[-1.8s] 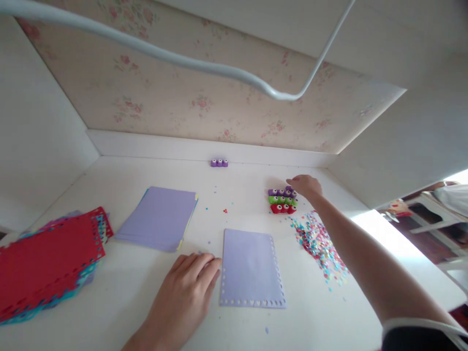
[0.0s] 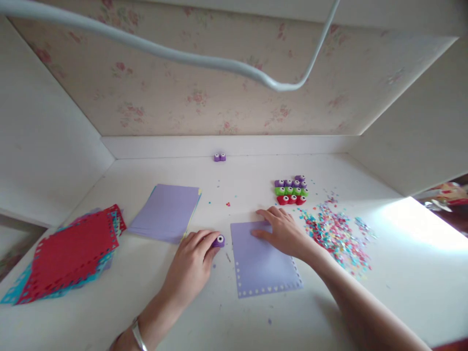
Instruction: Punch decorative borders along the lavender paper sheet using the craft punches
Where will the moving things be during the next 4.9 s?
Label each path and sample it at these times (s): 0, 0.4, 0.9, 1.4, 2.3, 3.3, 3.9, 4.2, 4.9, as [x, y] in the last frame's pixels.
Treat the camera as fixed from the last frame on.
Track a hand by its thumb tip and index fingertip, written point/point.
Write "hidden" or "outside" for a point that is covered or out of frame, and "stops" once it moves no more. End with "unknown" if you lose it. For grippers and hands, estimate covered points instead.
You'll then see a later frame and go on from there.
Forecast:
lavender paper sheet with punched border: [263, 257] [263, 256] [263, 268] [263, 269] [258, 259] stops
purple craft punch: [219, 241] [221, 240] [224, 241] [224, 241] [231, 252] [231, 256] stops
left hand: [216, 246]/[222, 235] [218, 246]/[219, 234] [219, 246]/[222, 234] [219, 246]/[223, 234] [225, 258]/[233, 246] [225, 263]/[233, 251] [225, 262]/[233, 251] [225, 262]/[233, 252] [230, 247]/[234, 248]
right hand: [256, 231]/[256, 215] [261, 229]/[261, 231] [257, 231]/[257, 237] [257, 233]/[257, 238] [255, 252]/[243, 238] [254, 248]/[243, 235] stops

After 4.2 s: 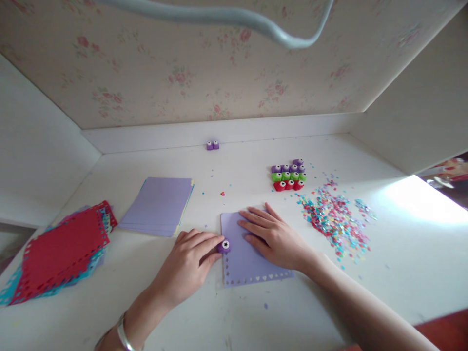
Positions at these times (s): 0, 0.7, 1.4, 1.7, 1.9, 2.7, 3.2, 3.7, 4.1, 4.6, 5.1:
purple craft punch: [224, 247] [225, 247] [226, 248] [218, 242] [213, 241] [272, 172] [293, 158] [291, 161] stops
purple craft punch: [216, 145] [216, 145] [216, 145] [216, 145] [216, 145] [216, 145] [216, 145] [216, 145] [216, 145] [218, 152] [213, 227]
left hand: [219, 252]/[227, 241] [223, 238]/[227, 238] [229, 240]/[224, 248] [221, 236]/[223, 244] [215, 244]/[220, 234] [221, 258]/[223, 239] [212, 255]/[220, 241] [212, 255]/[221, 250] [219, 266]/[226, 265] [224, 268]/[230, 257] [202, 236]/[202, 219]
right hand: [248, 237]/[237, 225] [249, 236]/[237, 225] [249, 237]/[238, 225] [250, 237]/[238, 226] [250, 238]/[238, 225] [273, 172]/[273, 171] [290, 156]/[293, 156] [283, 151]/[285, 150] [213, 154]/[213, 145] [213, 150]/[214, 149] [215, 232]/[214, 234]

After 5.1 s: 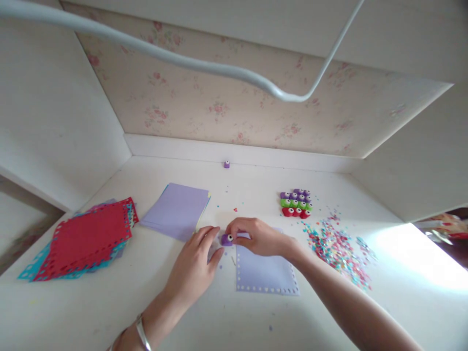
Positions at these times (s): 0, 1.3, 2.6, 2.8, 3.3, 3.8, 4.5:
purple craft punch: [227, 239] [233, 240] [236, 243] [236, 244] [238, 243] [239, 246] [238, 248]
left hand: [220, 245]/[221, 228] [231, 244]/[236, 234] [233, 246]/[238, 236] [234, 247]/[239, 235] [237, 248]/[241, 235] [235, 249]/[242, 239] [235, 251]/[242, 241]
right hand: [233, 243]/[232, 244] [267, 232]/[265, 236] [264, 235]/[259, 239] [264, 237]/[259, 239] [262, 235]/[256, 235] [264, 247]/[257, 235] [263, 249]/[252, 237]

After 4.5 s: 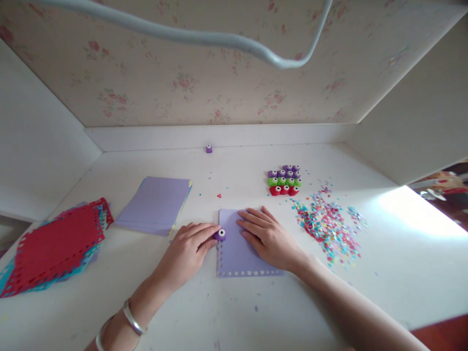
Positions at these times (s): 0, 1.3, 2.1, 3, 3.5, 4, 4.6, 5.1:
purple craft punch: [220, 235] [221, 235] [207, 235] [248, 198] [279, 164] stops
purple craft punch: [209, 149] [209, 149] [209, 149] [209, 149] [209, 149] [209, 149] [208, 156] [206, 161]
left hand: [216, 240]/[223, 229] [225, 228]/[221, 237] [212, 227]/[211, 236] [217, 249]/[221, 238] [219, 265]/[224, 269] [218, 268]/[222, 271] [221, 271]/[227, 261] [223, 273]/[230, 265]
right hand: [246, 233]/[235, 223] [246, 233]/[235, 223] [246, 234]/[235, 224] [256, 197]/[251, 196] [279, 162]/[281, 162] [272, 159]/[274, 159] unknown

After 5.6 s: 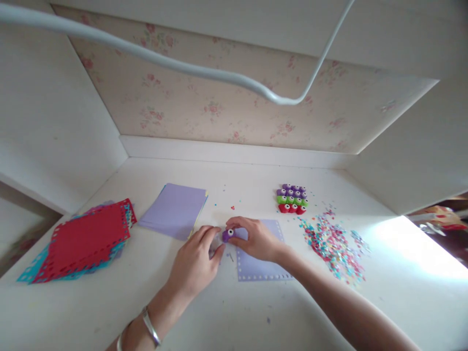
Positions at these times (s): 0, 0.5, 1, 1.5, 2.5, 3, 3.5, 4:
lavender paper sheet with punched border: [261, 253] [261, 253] [271, 257] [270, 258] [271, 266] [271, 267] [266, 262] [266, 262]
purple craft punch: [228, 235] [229, 238] [229, 234] [231, 236] [236, 236] [237, 238] [239, 244] [239, 244]
left hand: [221, 244]/[223, 232] [230, 242]/[232, 233] [228, 239]/[230, 230] [230, 239]/[232, 230] [235, 240]/[236, 230] [235, 242]/[239, 233] [238, 250]/[242, 237] [236, 250]/[242, 238]
right hand: [231, 240]/[226, 228] [257, 229]/[256, 217] [261, 235]/[260, 226] [263, 236]/[261, 227] [262, 229]/[259, 232] [263, 231]/[259, 234] [264, 234]/[258, 227] [263, 245]/[252, 234]

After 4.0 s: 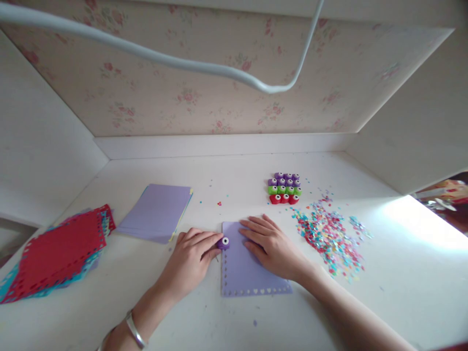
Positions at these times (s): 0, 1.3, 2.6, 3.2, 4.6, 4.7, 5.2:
purple craft punch: [224, 243] [223, 244] [225, 246] [217, 247] [272, 167] [271, 169] [269, 176]
left hand: [220, 250]/[225, 237] [220, 251]/[225, 238] [225, 238]/[223, 245] [220, 238]/[218, 246] [206, 247]/[209, 241] [202, 243]/[205, 245] [183, 229]/[184, 230]
right hand: [248, 242]/[237, 231] [248, 242]/[236, 232] [248, 242]/[238, 233] [249, 244]/[239, 235] [271, 166]/[273, 168] [269, 168]/[271, 170] [267, 166]/[270, 167]

